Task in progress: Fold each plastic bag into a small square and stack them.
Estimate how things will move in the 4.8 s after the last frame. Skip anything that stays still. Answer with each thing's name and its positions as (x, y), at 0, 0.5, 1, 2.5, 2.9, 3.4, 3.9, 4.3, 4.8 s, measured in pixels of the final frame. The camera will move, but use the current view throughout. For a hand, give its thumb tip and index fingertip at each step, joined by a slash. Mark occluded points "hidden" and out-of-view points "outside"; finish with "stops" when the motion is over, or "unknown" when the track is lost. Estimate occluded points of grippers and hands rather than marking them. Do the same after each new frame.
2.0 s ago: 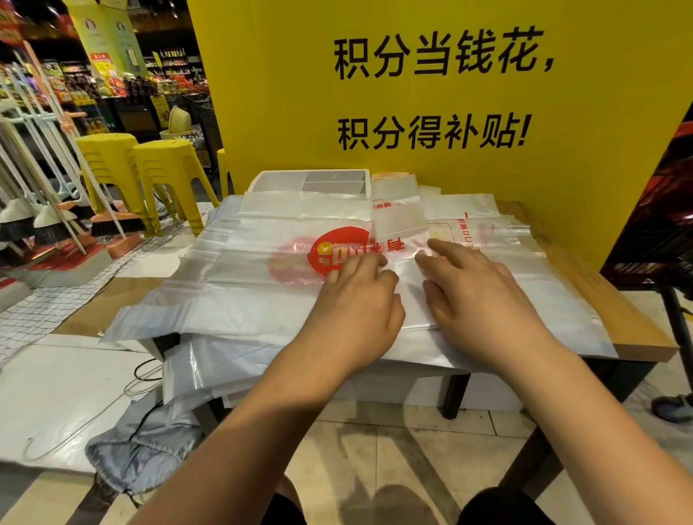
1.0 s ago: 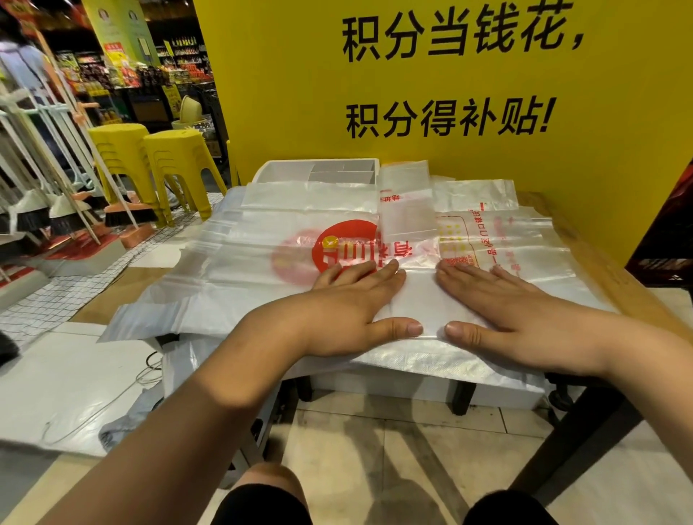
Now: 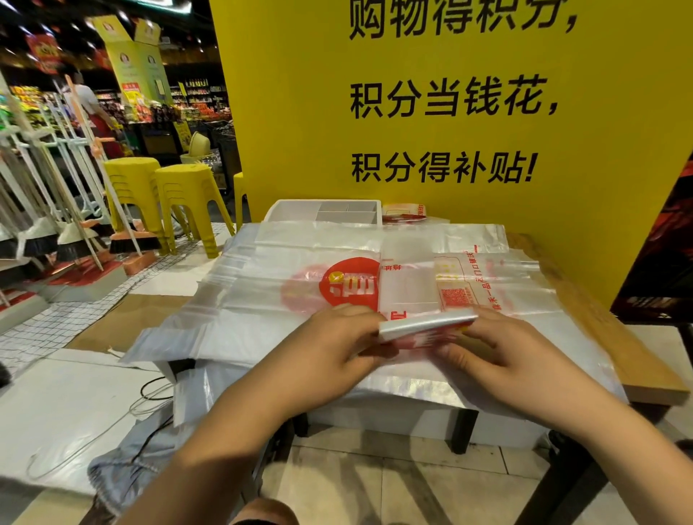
translucent plastic bag with red print: (414, 298) (411, 293) (415, 295) (418, 300) (410, 325) (410, 325) (405, 315) (396, 317) (402, 324)
left hand: (389, 352)/(402, 333) (397, 311)/(388, 294) (398, 304)/(399, 285) (407, 347)/(400, 296) (379, 352)/(388, 331) (376, 340)/(373, 339) (382, 312)/(378, 291) (393, 326)/(384, 307) (387, 345)/(387, 304)
right hand: (442, 345)/(422, 333) (428, 318)/(436, 271) (435, 319)/(438, 319) (420, 356)/(411, 304) (425, 375)/(407, 333) (429, 344)/(418, 330) (425, 319)/(418, 292) (403, 323)/(398, 296) (423, 346)/(405, 299)

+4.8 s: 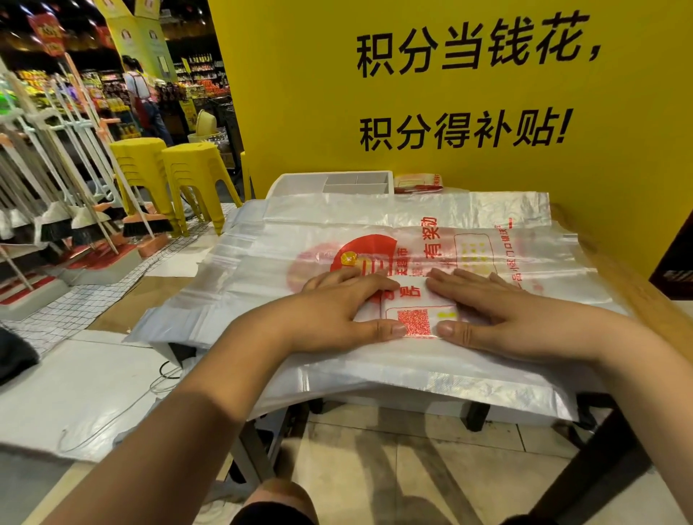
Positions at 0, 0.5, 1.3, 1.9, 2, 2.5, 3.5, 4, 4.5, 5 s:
translucent plastic bag with red print: (417, 306) (405, 291) (397, 302) (406, 260) (415, 252) (447, 168) (421, 175) stops
translucent plastic bag with red print: (381, 260) (381, 260) (381, 260) (381, 260) (381, 260) (381, 260) (381, 260) (381, 260) (391, 277) (378, 282)
left hand: (400, 329)/(400, 284) (376, 282)/(387, 274) (373, 307)/(378, 271) (377, 247)/(376, 210) (381, 242)/(381, 204) (403, 295)/(399, 271) (395, 314)/(389, 304) (402, 298)/(400, 268) (332, 336)/(346, 303) (325, 321)/(337, 315)
right hand: (441, 331)/(420, 278) (432, 301)/(434, 287) (419, 312)/(406, 273) (439, 256)/(444, 230) (448, 248)/(445, 242) (468, 154)/(482, 155) (451, 149)/(462, 168) (442, 300)/(436, 284) (480, 353)/(466, 332) (448, 367)/(438, 316)

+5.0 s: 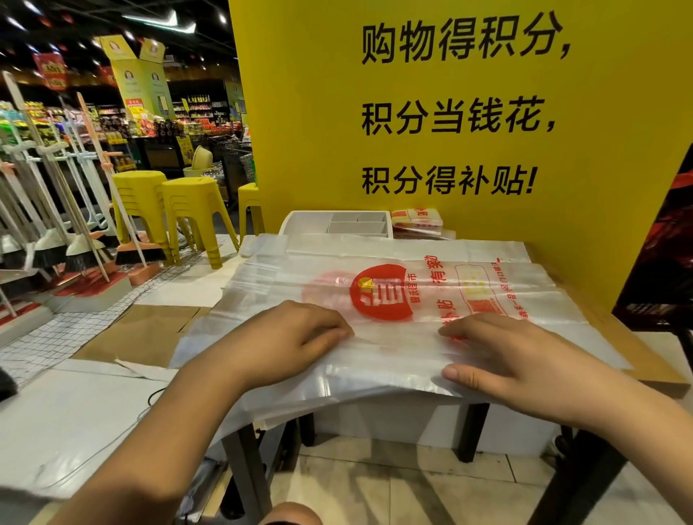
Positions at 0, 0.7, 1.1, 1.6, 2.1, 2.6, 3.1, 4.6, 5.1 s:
translucent plastic bag with red print: (398, 298) (393, 296) (387, 291) (397, 290) (389, 295) (362, 165) (484, 156) (409, 299) (412, 305)
left hand: (345, 335)/(352, 332) (272, 314)/(287, 311) (302, 271)/(304, 230) (366, 296)/(356, 284) (353, 291)/(358, 280) (515, 318)/(417, 236) (321, 270)/(360, 213) (316, 326)/(328, 318) (289, 330)/(302, 326)
right hand: (449, 369)/(437, 332) (456, 315)/(474, 326) (444, 303)/(443, 303) (449, 309)/(461, 306) (412, 299)/(402, 285) (425, 147)/(411, 130) (505, 205)/(491, 205) (493, 361)/(471, 325) (520, 335)/(519, 334)

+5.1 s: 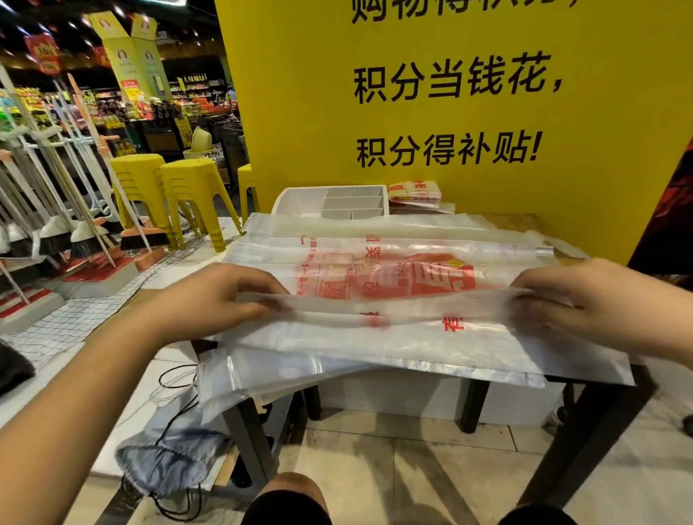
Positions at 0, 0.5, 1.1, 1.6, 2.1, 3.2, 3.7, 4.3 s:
translucent plastic bag with red print: (406, 279) (400, 268) (401, 275) (408, 274) (398, 273) (403, 273) (404, 274) (401, 261)
left hand: (279, 306)/(292, 302) (282, 271)/(271, 252) (344, 310)/(359, 296) (337, 297)/(339, 289) (351, 282)/(356, 256) (338, 294)/(362, 274) (344, 268)/(350, 265) (350, 259)/(353, 237)
right hand: (515, 306)/(515, 305) (514, 280)/(529, 276) (446, 315)/(432, 303) (474, 296)/(472, 279) (412, 316)/(390, 292) (462, 298)/(450, 275) (457, 276)/(459, 269) (445, 251)/(461, 255)

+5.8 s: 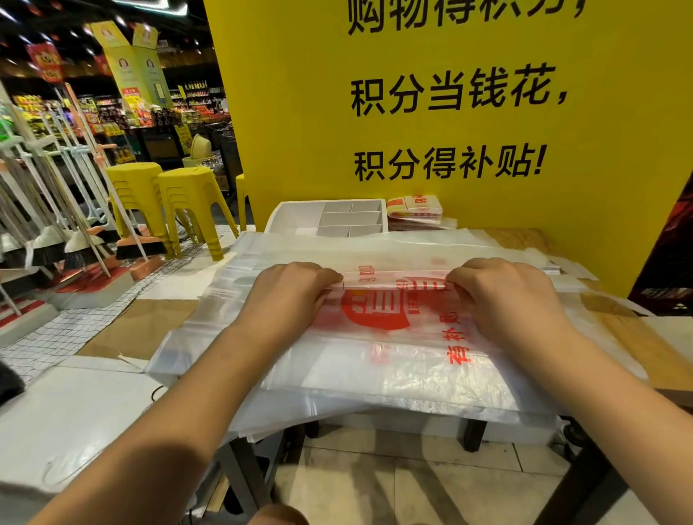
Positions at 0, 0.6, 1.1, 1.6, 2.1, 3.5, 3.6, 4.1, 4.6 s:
translucent plastic bag with red print: (398, 287) (393, 318) (388, 319) (394, 319) (394, 313) (384, 299) (384, 300) (392, 299) (397, 297)
left hand: (324, 291)/(340, 276) (348, 329)/(343, 322) (326, 329)/(314, 292) (325, 331)/(326, 293) (328, 334)/(347, 317) (343, 301)/(344, 276) (333, 303)/(329, 277) (316, 300)/(312, 266) (352, 312)/(343, 283)
right hand: (475, 299)/(459, 289) (435, 330)/(433, 321) (425, 335)/(406, 304) (472, 323)/(465, 285) (438, 349)/(429, 316) (399, 300)/(389, 278) (413, 301)/(407, 276) (461, 300)/(464, 272) (454, 304)/(463, 273)

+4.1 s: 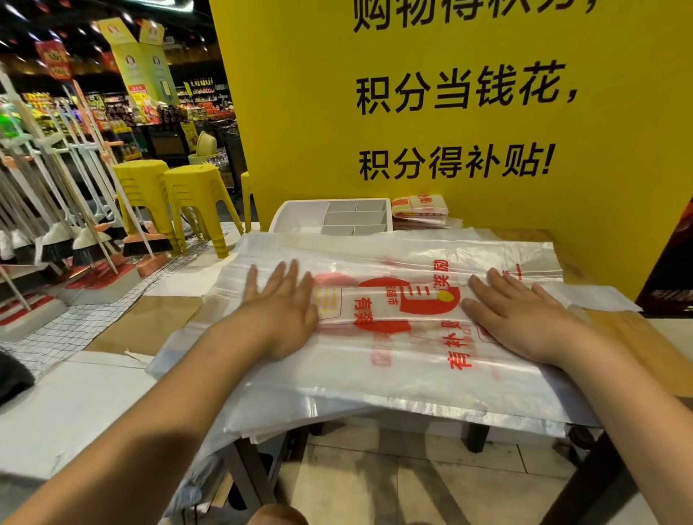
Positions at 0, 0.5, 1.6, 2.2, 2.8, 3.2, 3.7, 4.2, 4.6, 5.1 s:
translucent plastic bag with red print: (395, 300) (400, 298) (408, 256) (407, 319) (423, 380) (422, 359) (417, 353) (413, 348) (413, 349) (412, 355)
left hand: (319, 301)/(315, 267) (355, 313)/(346, 284) (327, 219)/(321, 187) (402, 365)/(411, 332) (427, 420)/(430, 391) (402, 457)/(410, 434) (406, 437)/(392, 402) (409, 427)/(408, 399) (423, 434)/(413, 403) (381, 403)/(409, 377)
right hand: (465, 302)/(468, 274) (458, 306)/(468, 275) (426, 256)/(420, 258) (407, 271)/(409, 283) (448, 492)/(429, 463) (442, 447)/(443, 458) (442, 446)/(462, 386) (425, 457)/(449, 399) (429, 459)/(453, 397) (435, 480)/(458, 410)

